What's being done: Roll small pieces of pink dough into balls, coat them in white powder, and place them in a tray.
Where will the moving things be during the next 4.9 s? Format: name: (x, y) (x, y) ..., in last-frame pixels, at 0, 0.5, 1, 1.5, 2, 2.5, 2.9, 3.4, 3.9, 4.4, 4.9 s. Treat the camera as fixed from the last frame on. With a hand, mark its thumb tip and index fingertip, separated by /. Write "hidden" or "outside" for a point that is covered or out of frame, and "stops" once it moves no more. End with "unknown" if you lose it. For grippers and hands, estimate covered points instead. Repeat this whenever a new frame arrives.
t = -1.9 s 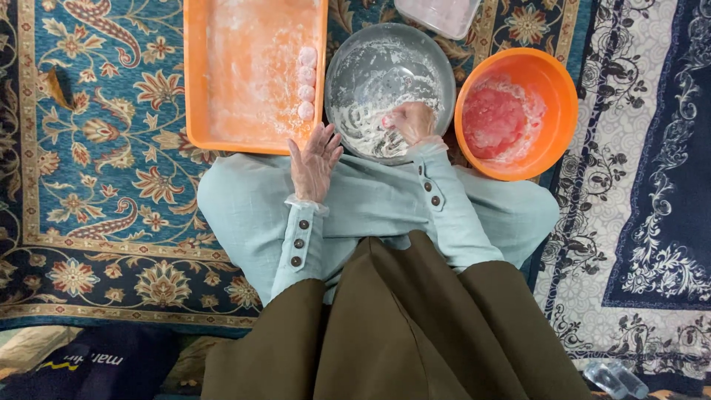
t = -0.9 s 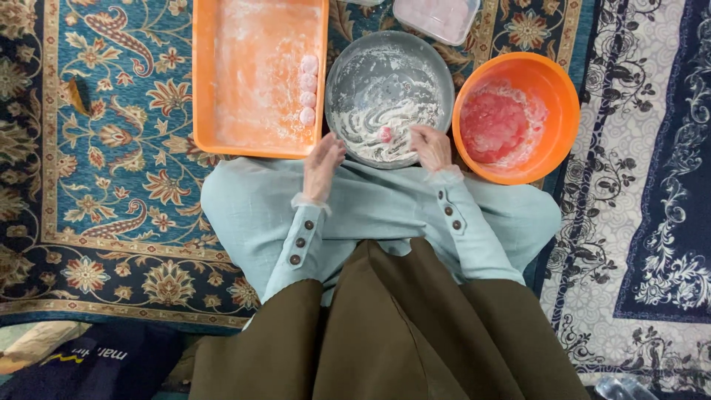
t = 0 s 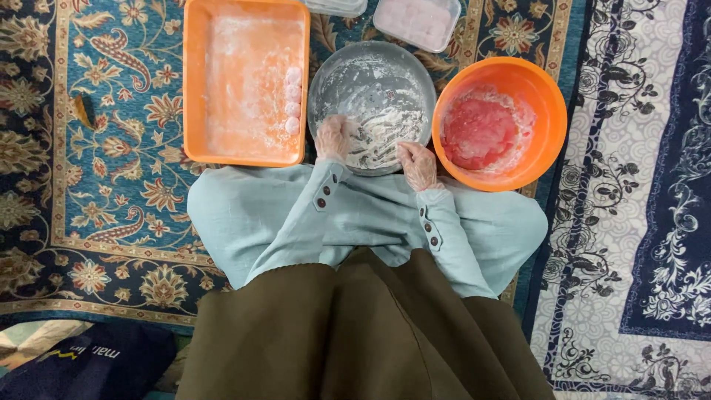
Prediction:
small pink dough ball: hidden hidden hidden hidden hidden hidden hidden hidden (285, 141) (286, 141) (299, 137)
left hand: (345, 123)/(346, 118) (361, 135)/(362, 135) (370, 138)/(368, 134) (370, 143)/(378, 133) (347, 148)/(343, 145) (350, 132)/(338, 132) (348, 129)/(338, 129) (328, 127)/(322, 122) (291, 137)/(285, 133) (291, 137)/(288, 136) (283, 129)/(282, 128)
right hand: (397, 150)/(396, 144) (396, 149)/(395, 143) (396, 149)/(395, 142) (397, 148)/(395, 143) (396, 149)/(395, 142) (395, 148)/(394, 143) (396, 147)/(395, 142) (393, 150)/(392, 144) (391, 151)/(390, 146) (390, 152)/(389, 147) (475, 137)/(475, 123)

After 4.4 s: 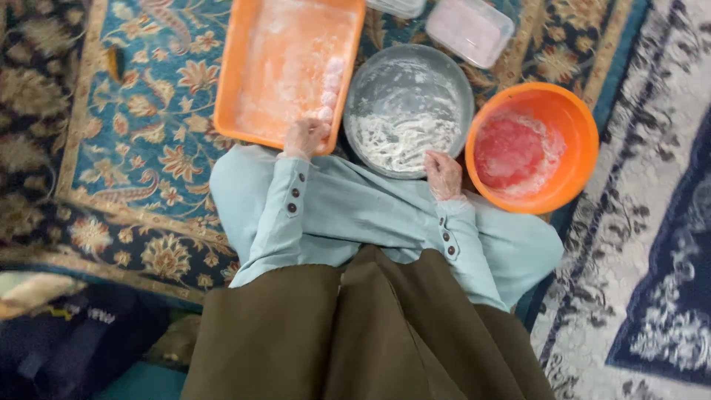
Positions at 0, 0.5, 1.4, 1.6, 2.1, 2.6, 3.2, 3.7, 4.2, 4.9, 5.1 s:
stretchy piece of pink dough: hidden hidden hidden hidden (513, 167) (517, 172) (511, 173) (524, 171) (551, 162) (456, 167) (438, 164)
left hand: (327, 127)/(323, 126) (322, 117)/(320, 116) (497, 186)/(516, 155) (496, 181)/(509, 150) (491, 181)/(501, 161) (495, 171)/(508, 160) (494, 177)/(488, 168) (508, 181)/(500, 171) (515, 195)/(521, 156) (458, 170)/(457, 154) (437, 163)/(442, 150)
right hand: (425, 159)/(425, 153) (514, 158)/(517, 145) (500, 167)/(499, 165) (499, 160)/(499, 157) (508, 166)/(516, 159) (513, 176)/(536, 147) (509, 175)/(514, 167) (521, 171)/(523, 166) (557, 174)/(555, 154) (470, 189)/(513, 162) (454, 182)/(488, 157)

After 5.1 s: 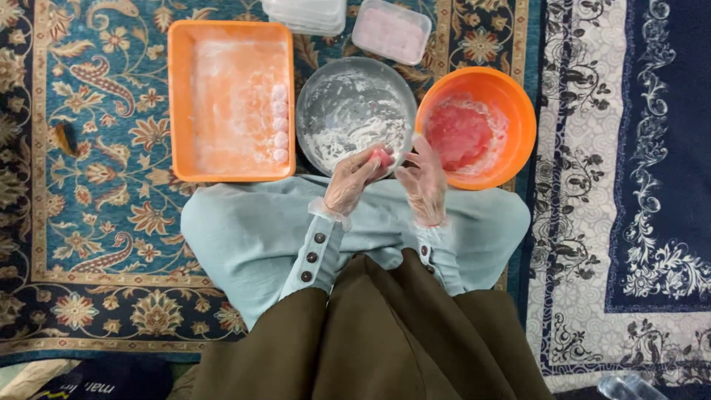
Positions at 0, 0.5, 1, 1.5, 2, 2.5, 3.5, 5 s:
stretchy piece of pink dough: (381, 157) (356, 166) (352, 169) (365, 164) (370, 161) (356, 150) (366, 167) (352, 171)
left hand: (379, 156)/(381, 143) (353, 165)/(357, 163) (357, 159)/(355, 159) (357, 161)/(353, 158) (357, 162)/(354, 158) (362, 158)/(357, 142) (363, 163)/(358, 163) (363, 170)/(359, 165)
right hand: (399, 170)/(424, 139) (344, 175)/(348, 152) (344, 174)/(346, 154) (377, 162)/(380, 159) (387, 156)/(390, 148) (363, 174)/(371, 143) (380, 167)/(383, 159) (353, 180)/(352, 163)

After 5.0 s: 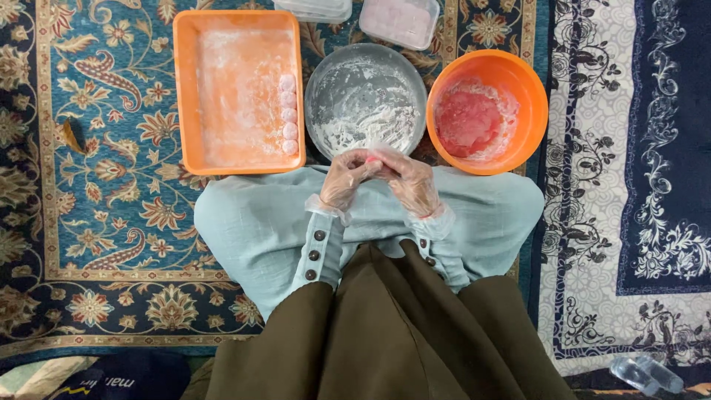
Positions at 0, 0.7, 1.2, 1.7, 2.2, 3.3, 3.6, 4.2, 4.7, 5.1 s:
stretchy piece of pink dough: (372, 161) (392, 154) (385, 143) (379, 155) (384, 162) (383, 142) (375, 152) (386, 162) (394, 156) (383, 145)
left hand: (383, 161)/(378, 155) (373, 153)/(370, 149) (376, 148)/(380, 141) (374, 151)/(377, 141) (385, 158)/(380, 155) (380, 146)/(382, 136) (382, 160)/(375, 145) (379, 159)/(376, 154) (373, 156)/(370, 152) (382, 154)/(381, 139)
right hand: (375, 170)/(374, 153) (414, 152)/(418, 145) (391, 162)/(400, 123) (367, 166)/(390, 119) (385, 164)/(384, 151) (373, 169)/(395, 126) (384, 164)/(405, 127) (394, 161)/(392, 154) (415, 153)/(416, 141) (383, 171)/(393, 133)

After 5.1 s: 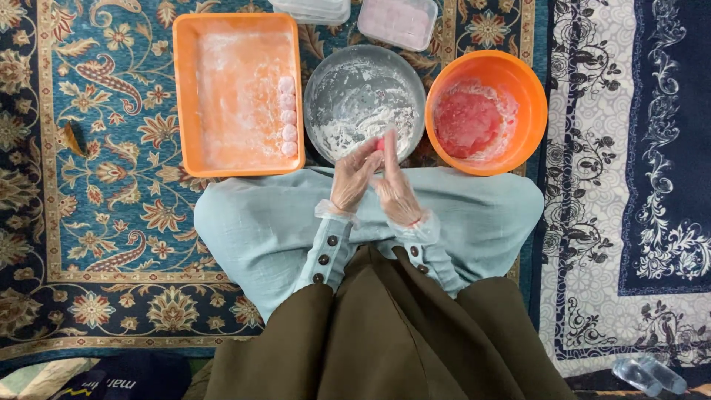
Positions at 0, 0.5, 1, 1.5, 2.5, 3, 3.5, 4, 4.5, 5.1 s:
stretchy piece of pink dough: (381, 144) (378, 165) (387, 158) (382, 163) (384, 145) (384, 155) (376, 156) (379, 163) (388, 162) (393, 148)
left hand: (380, 153)/(379, 138) (385, 164)/(380, 154) (385, 161)/(380, 151) (381, 162)/(378, 156) (379, 147)/(382, 136) (374, 148)/(382, 144) (385, 155)/(383, 143) (379, 162)/(377, 159) (374, 159)/(372, 156) (372, 149)/(376, 144)
right hand: (381, 170)/(391, 132) (369, 173)/(368, 146) (385, 165)/(386, 143) (388, 167)/(387, 152) (385, 164)/(392, 133) (389, 167)/(393, 139) (383, 168)/(383, 139) (372, 169)/(371, 154) (406, 159)/(407, 151) (413, 144)/(412, 136)

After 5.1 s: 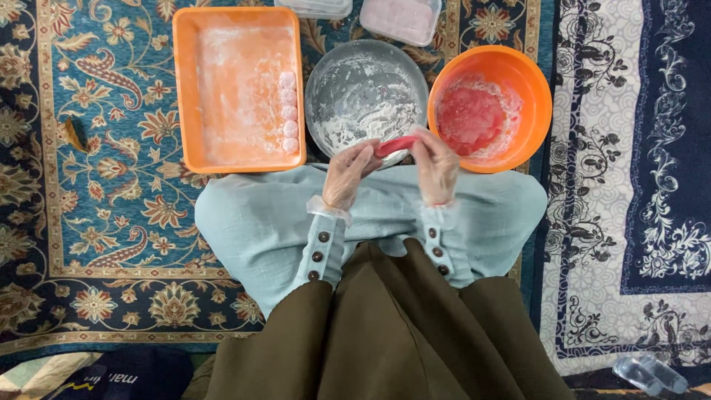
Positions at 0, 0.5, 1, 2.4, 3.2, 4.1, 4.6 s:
stretchy piece of pink dough: (396, 146) (376, 146) (384, 159) (374, 144) (378, 159) (390, 147) (368, 143)
left hand: (374, 146)/(379, 142) (378, 149)/(373, 139) (383, 157)/(379, 154) (382, 152)/(373, 139) (380, 157)/(378, 152) (365, 146)/(372, 144) (370, 145)/(368, 133)
right hand: (416, 142)/(415, 133) (383, 162)/(393, 129) (379, 165)/(379, 153) (374, 181)/(386, 126) (383, 163)/(384, 152) (408, 148)/(408, 135) (376, 179)/(384, 125)

